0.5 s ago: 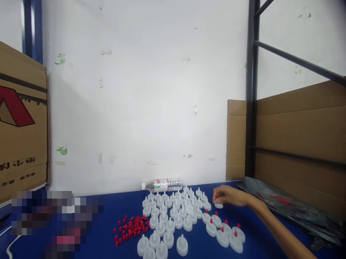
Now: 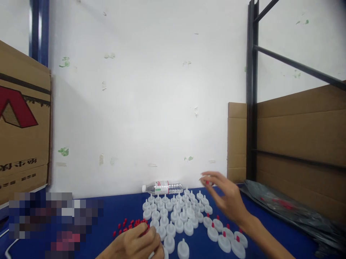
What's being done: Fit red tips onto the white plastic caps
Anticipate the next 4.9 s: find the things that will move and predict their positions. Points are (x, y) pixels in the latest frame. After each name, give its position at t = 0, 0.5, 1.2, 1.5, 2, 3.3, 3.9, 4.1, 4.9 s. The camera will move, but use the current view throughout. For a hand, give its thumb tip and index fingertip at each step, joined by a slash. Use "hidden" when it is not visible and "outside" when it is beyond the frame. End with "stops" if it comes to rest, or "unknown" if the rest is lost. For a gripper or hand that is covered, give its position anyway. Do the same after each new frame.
white plastic cap with removable red tip: (206, 181) (194, 198) (173, 227) (216, 172) (214, 184) (211, 203) hidden hidden (210, 205)
white plastic cap with removable red tip: (218, 224) (218, 224) (218, 224) (218, 224) (218, 224) (218, 224) (219, 226) (214, 215) (170, 246)
left hand: (158, 251)/(160, 251) (168, 241)/(168, 253) (165, 227)/(165, 243) (151, 202)/(145, 221) (136, 204)/(139, 208) (129, 212)/(135, 219) (135, 193)/(139, 190) (131, 191)/(142, 194) (175, 246)/(169, 242)
right hand: (206, 184)/(201, 182) (175, 254)/(168, 243) (182, 227)/(177, 226) (215, 173)/(214, 170) (212, 181)/(213, 182) (208, 197)/(212, 202) (222, 230)/(214, 223) (214, 215)/(215, 213) (180, 241)/(169, 232)

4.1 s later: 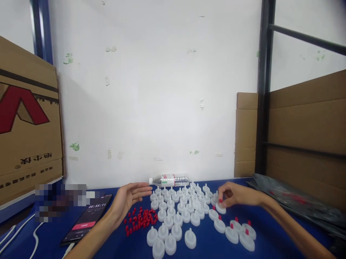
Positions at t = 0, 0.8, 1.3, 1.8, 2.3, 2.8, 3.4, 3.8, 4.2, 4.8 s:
white plastic cap with removable red tip: (221, 207) (176, 234) (202, 198) (217, 177) (226, 198) (226, 205) (222, 210) stops
white plastic cap with removable red tip: (220, 225) (220, 225) (220, 225) (220, 225) (220, 225) (220, 225) (220, 225) (209, 223) (203, 212) hidden
left hand: (139, 183)/(149, 185) (182, 234)/(176, 230) (166, 213)/(164, 231) (139, 193)/(138, 201) (141, 202)/(142, 205) (141, 206)/(146, 210) (143, 199)/(146, 206) (149, 200)/(153, 205) (157, 208)/(162, 214) (179, 228)/(178, 235)
right hand: (221, 207)/(221, 205) (187, 230)/(175, 221) (193, 205)/(187, 196) (215, 175)/(216, 176) (222, 192)/(223, 194) (217, 199)/(225, 203) (220, 206)/(222, 206) (213, 211)/(218, 210) (204, 210)/(205, 210) (184, 244)/(178, 231)

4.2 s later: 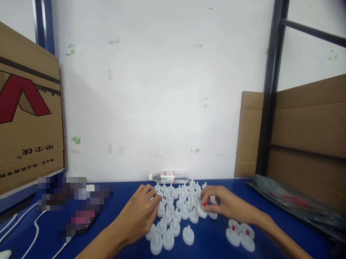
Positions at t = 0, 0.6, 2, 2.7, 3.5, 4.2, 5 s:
white plastic cap with removable red tip: (202, 209) hidden (196, 201) (198, 207) (213, 185) (221, 198) (222, 198)
left hand: (157, 203)/(161, 209) (178, 224)/(177, 231) (136, 191)/(139, 192) (134, 199)/(139, 203) (135, 188)/(142, 190) (135, 189)/(144, 187) (185, 230)/(180, 232)
right hand: (204, 208)/(204, 207) (182, 240)/(177, 227) (195, 203)/(192, 203) (194, 207)/(190, 207) (212, 179)/(214, 184) (213, 194)/(215, 196) (184, 234)/(179, 228)

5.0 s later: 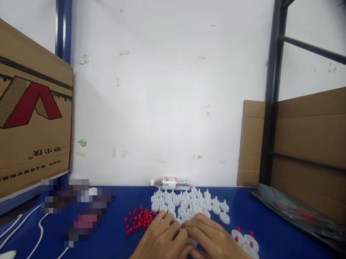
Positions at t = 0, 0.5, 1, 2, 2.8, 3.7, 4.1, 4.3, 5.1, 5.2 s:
white plastic cap with removable red tip: hidden hidden (217, 207) (215, 215) (215, 215) (215, 215) (215, 215) hidden hidden hidden
white plastic cap with removable red tip: (238, 236) (238, 236) (238, 236) (238, 235) (222, 204) (188, 240) (213, 195) (215, 205) (214, 229) (214, 229)
left hand: (188, 238)/(183, 240) (180, 227)/(177, 239) (139, 189)/(138, 196) (135, 203)/(139, 209) (138, 195)/(146, 196) (182, 236)/(173, 251) (141, 186)/(138, 197) (134, 190)/(133, 196) (129, 201)/(136, 201) (129, 201)/(136, 202)
right hand: (187, 242)/(182, 236) (190, 236)/(185, 228) (211, 199)/(214, 203) (236, 226)/(240, 225) (223, 203)/(225, 205) (191, 242)/(187, 233) (210, 198)/(210, 195) (208, 209)/(210, 208) (209, 214)/(208, 207) (209, 213)/(208, 207)

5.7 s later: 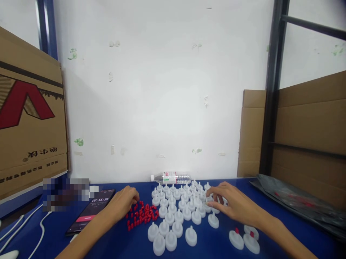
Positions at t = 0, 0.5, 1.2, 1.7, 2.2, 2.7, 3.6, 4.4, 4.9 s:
white plastic cap with removable red tip: (236, 240) (236, 240) (236, 239) (222, 214) (188, 237) (188, 218) (213, 206) (216, 220) (216, 220)
left hand: (131, 199)/(137, 201) (130, 198)/(139, 198) (139, 183)/(144, 183) (144, 188)/(151, 187) (192, 233)/(183, 232) (177, 218)/(178, 234) (136, 189)/(140, 192) (129, 200)/(134, 203) (132, 193)/(139, 194)
right hand: (208, 203)/(207, 200) (209, 200)/(210, 202) (236, 228)/(223, 212) (218, 215)/(218, 215) (193, 229)/(181, 225) (196, 219)/(183, 215) (207, 207)/(210, 208) (206, 204)/(212, 213) (215, 205)/(224, 211)

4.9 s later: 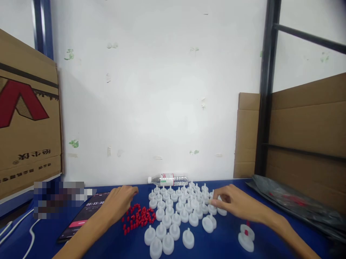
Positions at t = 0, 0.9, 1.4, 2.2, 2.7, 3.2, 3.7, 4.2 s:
white plastic cap with removable red tip: (246, 242) (229, 233) (229, 233) (197, 210) (197, 212) (196, 213) (196, 215) (196, 217)
left hand: (128, 195)/(137, 196) (143, 191)/(147, 191) (142, 192)/(147, 192) (161, 212)/(171, 204) unknown
right hand: (213, 206)/(221, 212) (209, 214)/(214, 227) (208, 206)/(214, 216) (195, 205)/(193, 207) unknown

